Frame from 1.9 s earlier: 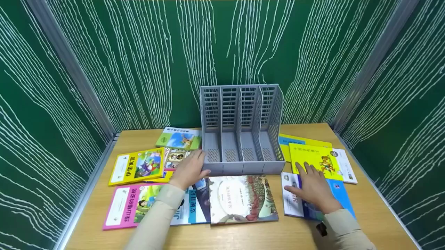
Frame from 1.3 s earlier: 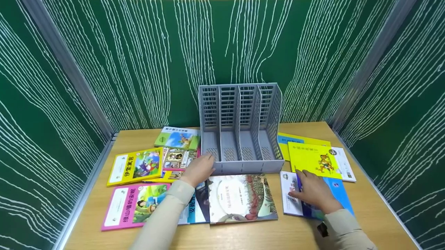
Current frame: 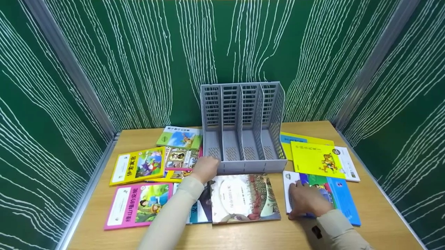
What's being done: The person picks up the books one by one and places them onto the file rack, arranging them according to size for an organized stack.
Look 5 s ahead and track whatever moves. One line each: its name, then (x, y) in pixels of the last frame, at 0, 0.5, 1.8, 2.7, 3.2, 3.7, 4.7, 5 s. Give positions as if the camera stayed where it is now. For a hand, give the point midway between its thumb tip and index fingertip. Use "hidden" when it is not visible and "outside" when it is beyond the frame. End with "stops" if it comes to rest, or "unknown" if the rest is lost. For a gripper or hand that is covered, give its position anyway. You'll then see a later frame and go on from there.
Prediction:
blue and white illustrated book: (321, 197) (321, 197) (320, 196) (321, 194) (323, 193) (324, 189) (314, 168) (309, 159)
right hand: (298, 201) (298, 200) (300, 207) (299, 196) (301, 192) (308, 176) (323, 151) (323, 145)

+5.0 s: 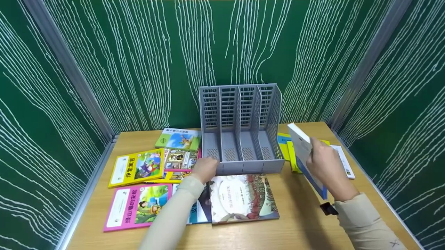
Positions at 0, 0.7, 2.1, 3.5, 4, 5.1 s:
blue and white illustrated book: (307, 158) (302, 133) (266, 135) (240, 145) (229, 131) (205, 114)
left hand: (223, 165) (229, 156) (266, 155) (255, 146) (237, 137) (215, 125)
right hand: (319, 144) (325, 126) (306, 135) (282, 136) (280, 135) (267, 158)

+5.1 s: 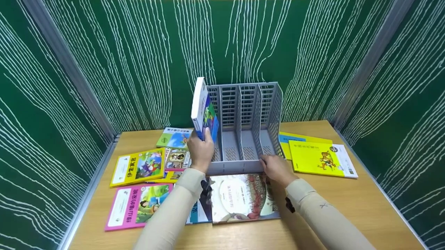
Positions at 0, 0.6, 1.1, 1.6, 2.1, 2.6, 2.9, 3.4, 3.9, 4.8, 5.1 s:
blue and white illustrated book: (205, 113) (206, 117) (207, 126) (205, 130) stops
left hand: (215, 125) (216, 129) (219, 136) (215, 139) (216, 143) (214, 142) (213, 139) (214, 136) (213, 140) (222, 158) (225, 163)
right hand: (268, 158) (269, 159) (269, 160) (269, 160) (269, 160) (269, 160) (270, 160) (269, 159) (270, 159) (264, 177) (259, 179)

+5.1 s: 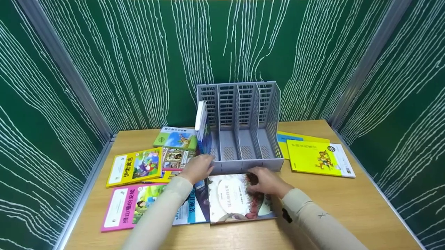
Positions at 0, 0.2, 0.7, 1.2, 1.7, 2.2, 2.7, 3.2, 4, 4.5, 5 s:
cream and red book with oval title: (243, 197) (243, 197) (243, 197) (245, 200) (249, 196) (253, 189) (258, 179) (255, 168) (247, 160) (248, 159) (245, 152)
left hand: (223, 162) (222, 163) (219, 164) (221, 163) (220, 164) (221, 163) (224, 160) (225, 151) (235, 155) (236, 152) (234, 148)
right hand: (257, 179) (255, 181) (255, 185) (263, 189) (266, 179) (268, 174) (275, 169) (276, 161) (273, 159) (271, 157) (270, 152)

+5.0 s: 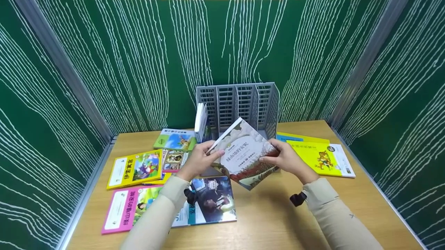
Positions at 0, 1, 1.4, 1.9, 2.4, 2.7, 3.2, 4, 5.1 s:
cream and red book with oval title: (244, 153) (220, 129) (211, 122) (198, 118) (196, 118) (201, 119) (208, 128) (211, 131) (207, 131)
left hand: (233, 149) (208, 130) (199, 127) (191, 127) (193, 127) (201, 125) (210, 132) (215, 135) (216, 124)

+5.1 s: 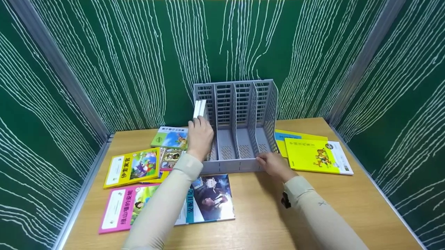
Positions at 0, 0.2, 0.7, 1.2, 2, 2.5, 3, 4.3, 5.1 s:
teal and white book with dark portrait: (200, 199) (200, 199) (200, 199) (200, 199) (200, 199) (200, 199) (200, 199) (225, 199) (232, 196)
left hand: (214, 122) (212, 121) (209, 121) (207, 127) (213, 160) (218, 162) stops
right hand: (265, 157) (265, 157) (265, 157) (264, 155) (243, 182) (233, 200) (227, 209) (254, 210) (266, 198)

